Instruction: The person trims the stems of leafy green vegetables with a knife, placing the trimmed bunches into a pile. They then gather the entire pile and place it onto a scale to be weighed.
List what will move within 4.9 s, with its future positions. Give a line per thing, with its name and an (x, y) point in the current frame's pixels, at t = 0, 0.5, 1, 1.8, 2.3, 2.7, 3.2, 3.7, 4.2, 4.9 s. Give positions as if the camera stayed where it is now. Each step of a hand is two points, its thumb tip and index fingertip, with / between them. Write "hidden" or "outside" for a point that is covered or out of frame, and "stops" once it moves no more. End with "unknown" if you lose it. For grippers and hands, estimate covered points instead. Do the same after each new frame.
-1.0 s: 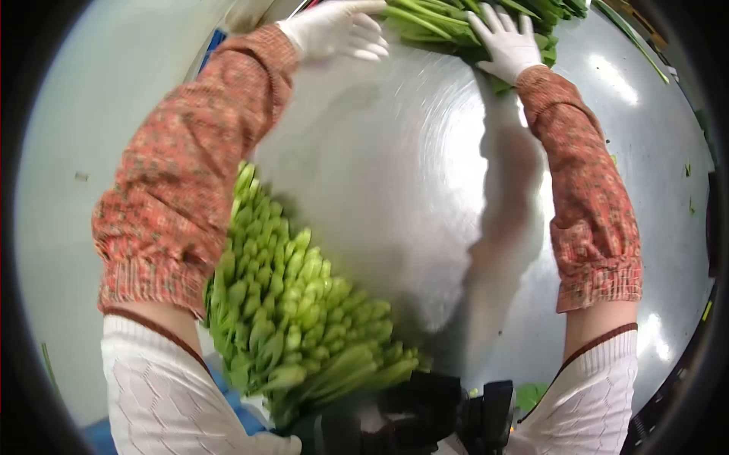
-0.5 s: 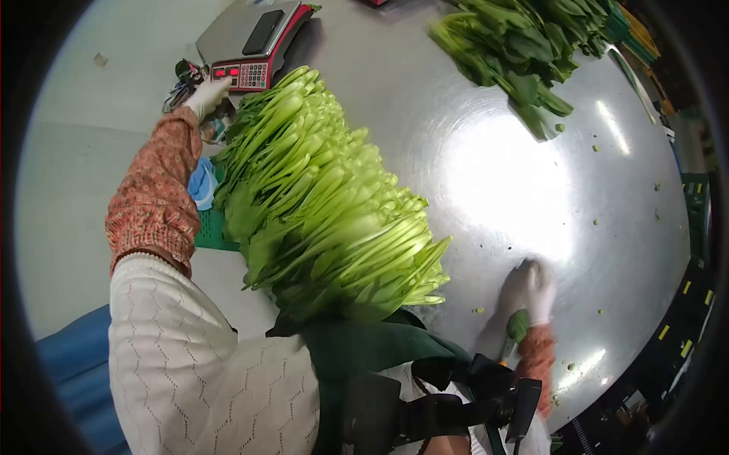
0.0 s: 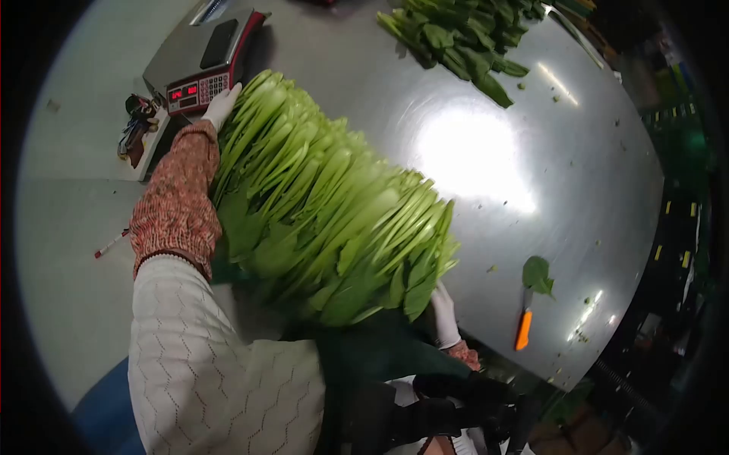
large bundle of trimmed leafy greens: (325, 205) (315, 203) (328, 211) (310, 206) (314, 169) (359, 102) (417, 51) (396, 18) (375, 36) (396, 21)
single green vegetable stalk: hidden hidden hidden hidden hidden hidden hidden (272, 213) (272, 213) (238, 223)
left hand: (238, 85)/(234, 91) (249, 75)/(237, 81) (267, 74)/(263, 96) (246, 122)/(278, 140) (236, 141)/(272, 148) unknown
right hand: (430, 286)/(423, 277) (431, 294)/(420, 281) (427, 291)/(422, 277) (385, 235)/(373, 225) (389, 111)/(379, 109) (418, 11)/(413, 14) (488, 6)/(487, 9) outside (349, 51)/(323, 34) (339, 58)/(319, 32)

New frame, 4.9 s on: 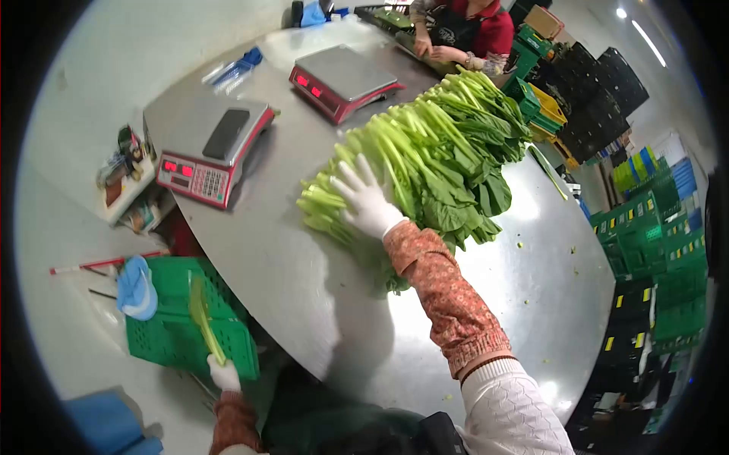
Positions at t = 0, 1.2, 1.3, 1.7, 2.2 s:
large bundle of trimmed leafy greens: (404, 188) (396, 175) (396, 174) (413, 159) (438, 137)
left hand: (227, 360)/(217, 355) (347, 189)/(311, 199) (352, 191)/(314, 201) (391, 169)/(354, 169) (415, 142)/(362, 161)
right hand: (344, 211)/(333, 180) (356, 227)/(362, 184) (361, 238)/(372, 196) (390, 216)/(400, 189) (415, 182)/(422, 145)

